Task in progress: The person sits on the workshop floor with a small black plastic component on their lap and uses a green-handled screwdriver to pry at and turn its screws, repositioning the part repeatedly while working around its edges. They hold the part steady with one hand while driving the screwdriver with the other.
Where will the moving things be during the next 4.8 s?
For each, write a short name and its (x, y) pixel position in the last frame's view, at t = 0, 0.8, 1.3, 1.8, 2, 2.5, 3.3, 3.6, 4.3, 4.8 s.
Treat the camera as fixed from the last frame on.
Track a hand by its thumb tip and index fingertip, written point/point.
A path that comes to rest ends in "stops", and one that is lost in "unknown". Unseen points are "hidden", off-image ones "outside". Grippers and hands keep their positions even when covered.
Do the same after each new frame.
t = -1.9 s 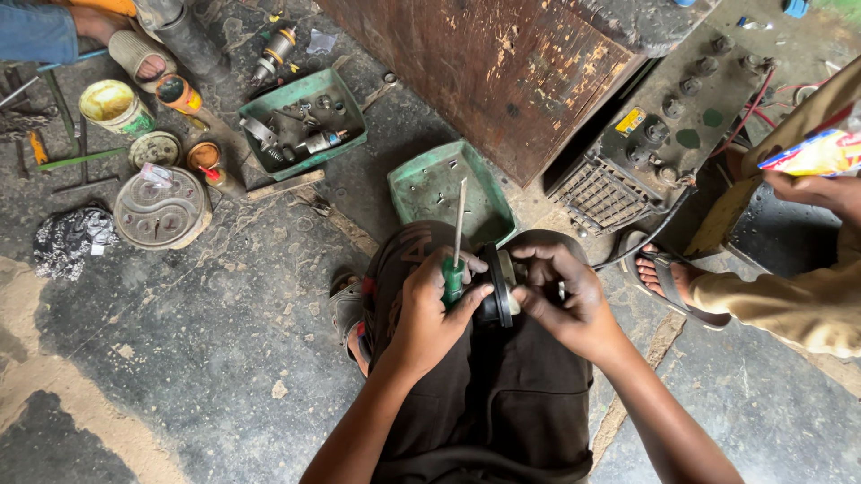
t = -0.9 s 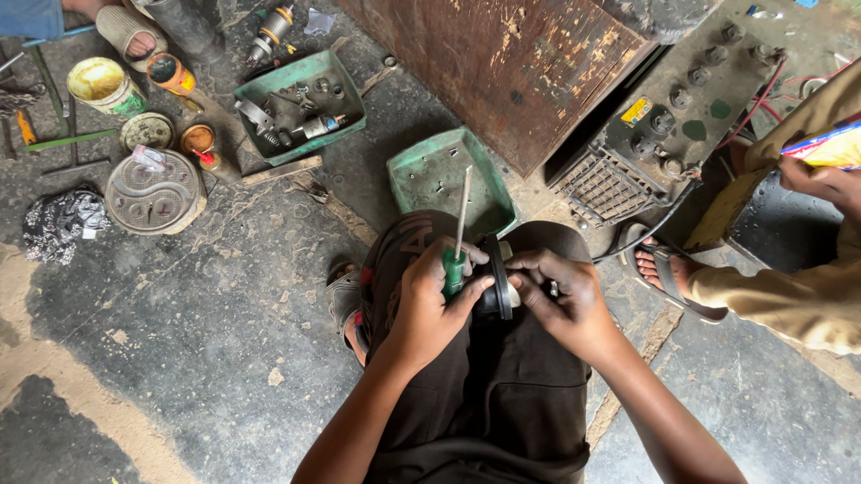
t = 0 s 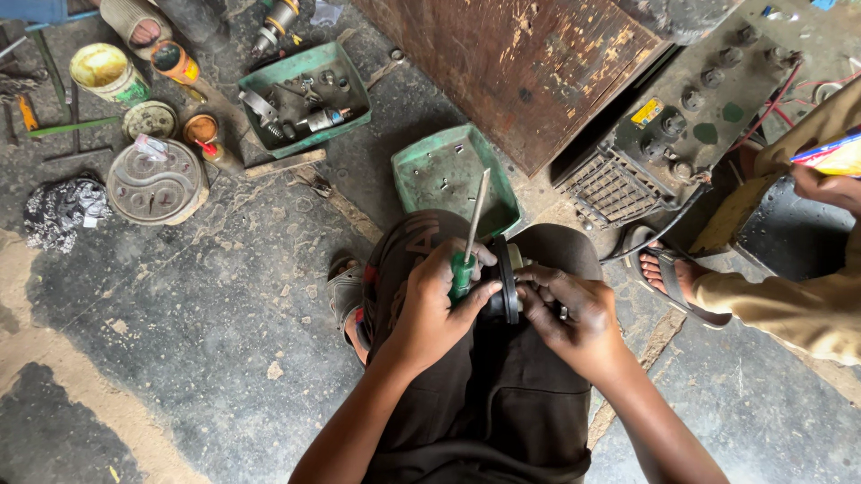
green-handled screwdriver: (470, 246) (461, 305) (494, 269) (505, 251) (517, 258) (515, 274) (538, 326) (526, 292) (525, 281) (497, 264)
round black and silver horn component: (504, 280) (496, 294) (501, 289) (519, 294) (521, 297) (535, 302) (522, 292) (507, 281) stops
left hand: (498, 285)/(486, 264) (488, 326)/(453, 321) (519, 337)/(490, 245) (532, 349)/(503, 259) (534, 350)/(505, 263) (519, 312)/(500, 290) (500, 320)/(491, 303) (495, 306)/(487, 282) (487, 305)/(480, 277) (492, 292)/(482, 267)
right hand: (525, 294)/(525, 275) (437, 177)/(450, 165) (530, 285)/(511, 234) (538, 299)/(521, 264) (543, 296)/(521, 263) (564, 305)/(531, 263) (520, 335)/(513, 243) (513, 340)/(496, 231) stops

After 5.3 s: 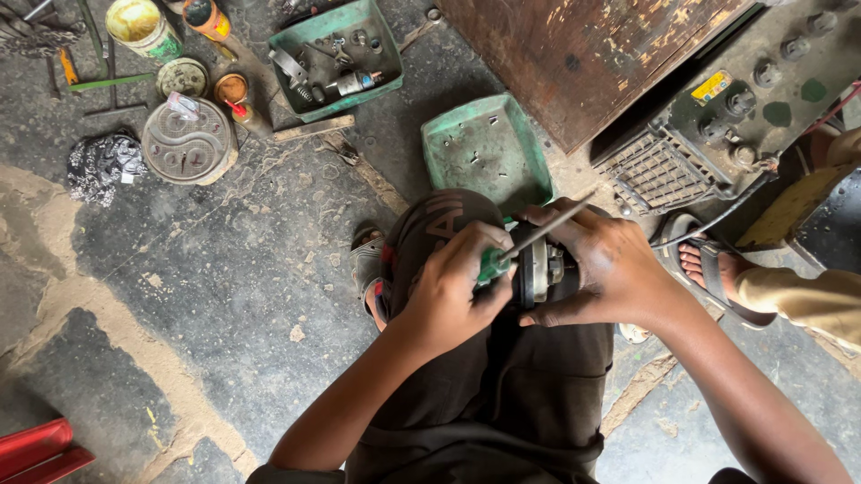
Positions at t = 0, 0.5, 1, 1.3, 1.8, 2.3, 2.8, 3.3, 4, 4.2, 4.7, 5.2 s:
green-handled screwdriver: (519, 247) (471, 287) (454, 289) (462, 282) (459, 281) (447, 272) (454, 277) (455, 278) (450, 279) (451, 278) (451, 276) (449, 283)
round black and silver horn component: (533, 266) (541, 265) (545, 256) (545, 256) (550, 256) (548, 254) stops
left hand: (510, 272)/(502, 254) (445, 306)/(444, 277) (434, 313)/(428, 285) (441, 305)/(433, 281) (437, 306)/(432, 275) (388, 296)/(427, 274) (416, 305)/(428, 270) (415, 304)/(430, 275) (417, 305)/(427, 275) (417, 302)/(428, 274) (413, 300)/(429, 274) (422, 308)/(404, 291)
right hand: (532, 323)/(524, 212) (546, 313)/(533, 217) (559, 314)/(532, 218) (560, 311)/(529, 216) (566, 309)/(537, 219) (566, 312)/(533, 219) (562, 311)/(529, 217) (559, 311)/(527, 216) (564, 310)/(533, 221) (563, 311)/(531, 218) (561, 308)/(531, 220) (558, 304)/(527, 217)

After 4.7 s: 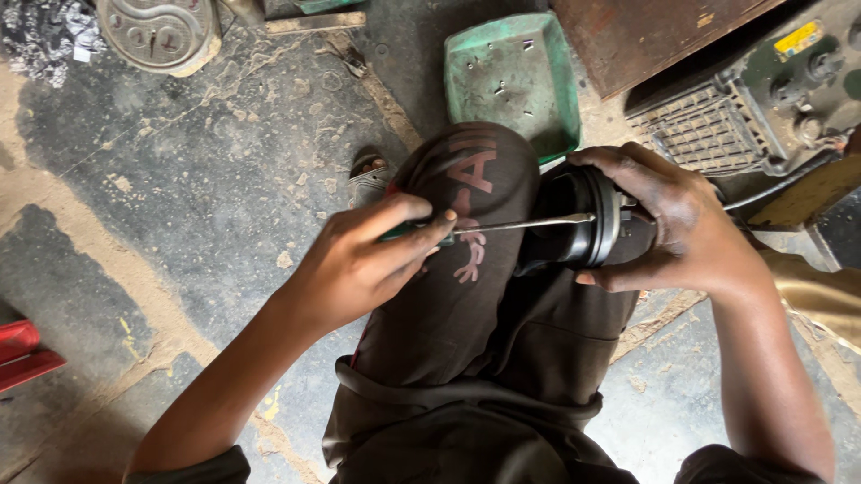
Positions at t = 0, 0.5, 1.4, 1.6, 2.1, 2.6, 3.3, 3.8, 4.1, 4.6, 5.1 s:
green-handled screwdriver: (478, 229) (476, 237) (454, 220) (456, 237) (458, 218) (455, 230) (454, 230) (453, 221) (448, 216) (444, 230) (444, 226)
left hand: (430, 249)/(454, 224) (441, 261)/(423, 240) (374, 240)/(356, 204) (360, 243)/(355, 223) (374, 229)/(357, 204) (354, 244)/(359, 215) (366, 245)/(355, 228) (350, 233)/(350, 190) (341, 218)/(334, 200) (358, 257)/(345, 240) (363, 253)/(355, 230)
right hand: (588, 276)/(577, 175) (587, 272)/(573, 171) (582, 278)/(566, 166) (582, 278)/(568, 166) (581, 281)/(570, 165) (580, 278)/(570, 163) (579, 279)/(566, 165) (580, 286)/(573, 165) (574, 281)/(612, 166) (553, 273)/(605, 208) (556, 266)/(613, 206)

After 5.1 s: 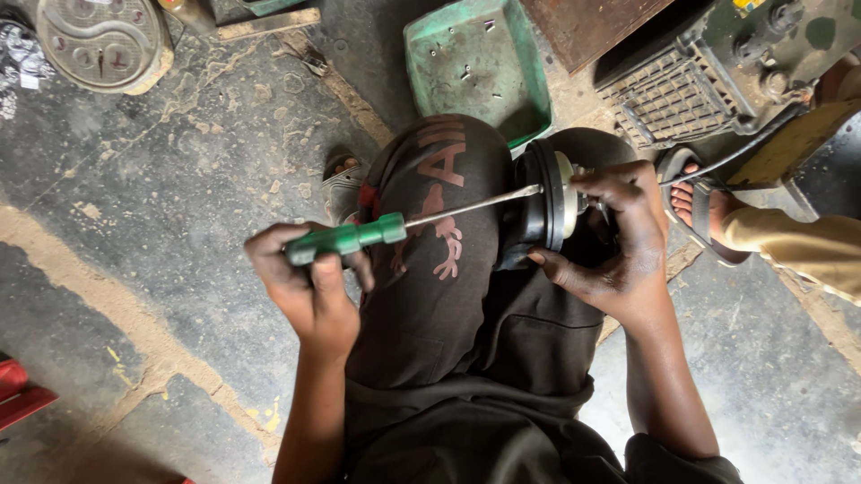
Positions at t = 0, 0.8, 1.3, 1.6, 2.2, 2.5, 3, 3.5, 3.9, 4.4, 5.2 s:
green-handled screwdriver: (412, 223) (424, 216) (428, 215) (420, 219) (416, 210) (409, 201) (409, 194) stops
round black and silver horn component: (546, 199) (553, 196) (560, 193) (555, 194) (536, 199) (526, 194) stops
left hand: (328, 260)/(323, 237) (337, 232)/(337, 219) (331, 227)/(340, 218) (331, 245)/(330, 232) (324, 215)/(341, 200) (332, 218)/(337, 205) (322, 203)/(327, 179) (316, 202)/(316, 196) (306, 226)/(298, 190) (320, 219)/(319, 190) (323, 210)/(328, 187)
right hand: (532, 250)/(580, 184) (539, 251)/(583, 179) (546, 247)/(598, 182) (544, 247)/(600, 180) (529, 246)/(565, 182) (522, 245)/(553, 181) (522, 242)/(550, 178) (520, 239)/(548, 178) (519, 240)/(547, 177) (520, 243)/(544, 175) (521, 238)/(547, 170)

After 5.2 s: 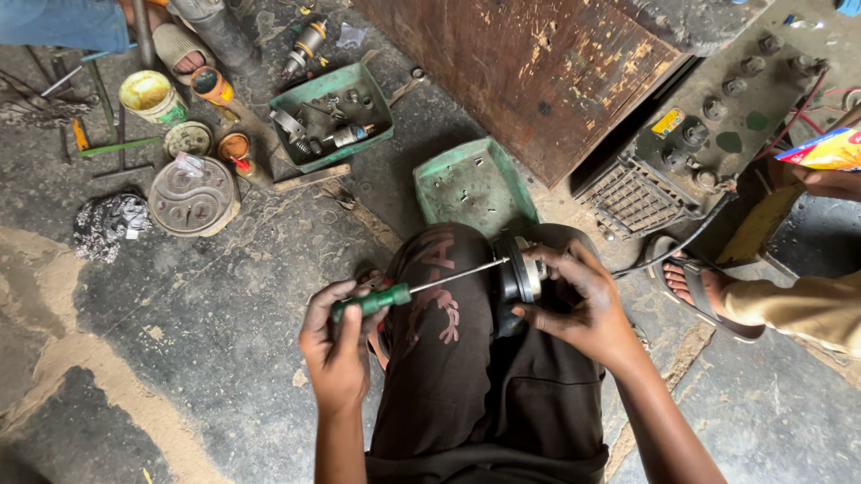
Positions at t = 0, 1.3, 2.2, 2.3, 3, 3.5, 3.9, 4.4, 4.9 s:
green-handled screwdriver: (417, 289) (420, 277) (412, 279) (412, 280) (424, 288) (413, 286) (416, 286) (399, 282) (374, 293)
round black and silver horn component: (518, 273) (520, 270) (516, 272) (517, 272) (520, 271) (514, 271) (516, 272) (504, 273) (494, 274)
left hand: (353, 304)/(357, 286) (358, 303)/(356, 279) (346, 306)/(339, 279) (344, 305)/(342, 283) (358, 295)/(366, 278) (350, 296)/(349, 278) (353, 293)/(360, 287) (339, 291)/(324, 264) (304, 300)/(319, 307)
right hand: (518, 315)/(529, 257) (520, 312)/(530, 252) (518, 314)/(527, 254) (517, 313)/(526, 253) (519, 314)/(529, 251) (516, 316)/(523, 255) (513, 316)/(522, 255) (507, 320)/(515, 253) (494, 322)/(508, 253)

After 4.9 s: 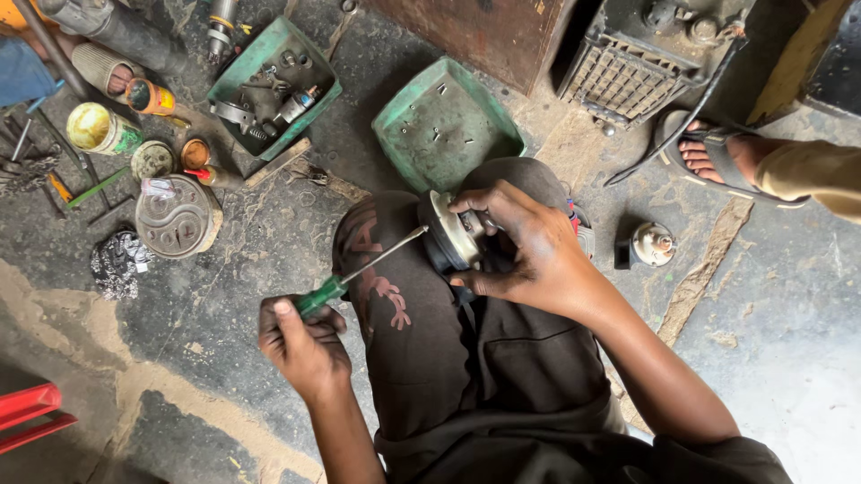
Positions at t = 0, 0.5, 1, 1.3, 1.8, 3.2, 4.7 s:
green-handled screwdriver: (350, 277) (358, 275) (264, 359) hidden hidden hidden hidden
left hand: (278, 306)/(299, 306) (287, 298)/(299, 297) (244, 306)/(228, 288) (432, 249)/(424, 226) (440, 230)/(431, 216) (436, 223)/(429, 210) (429, 216)/(420, 208)

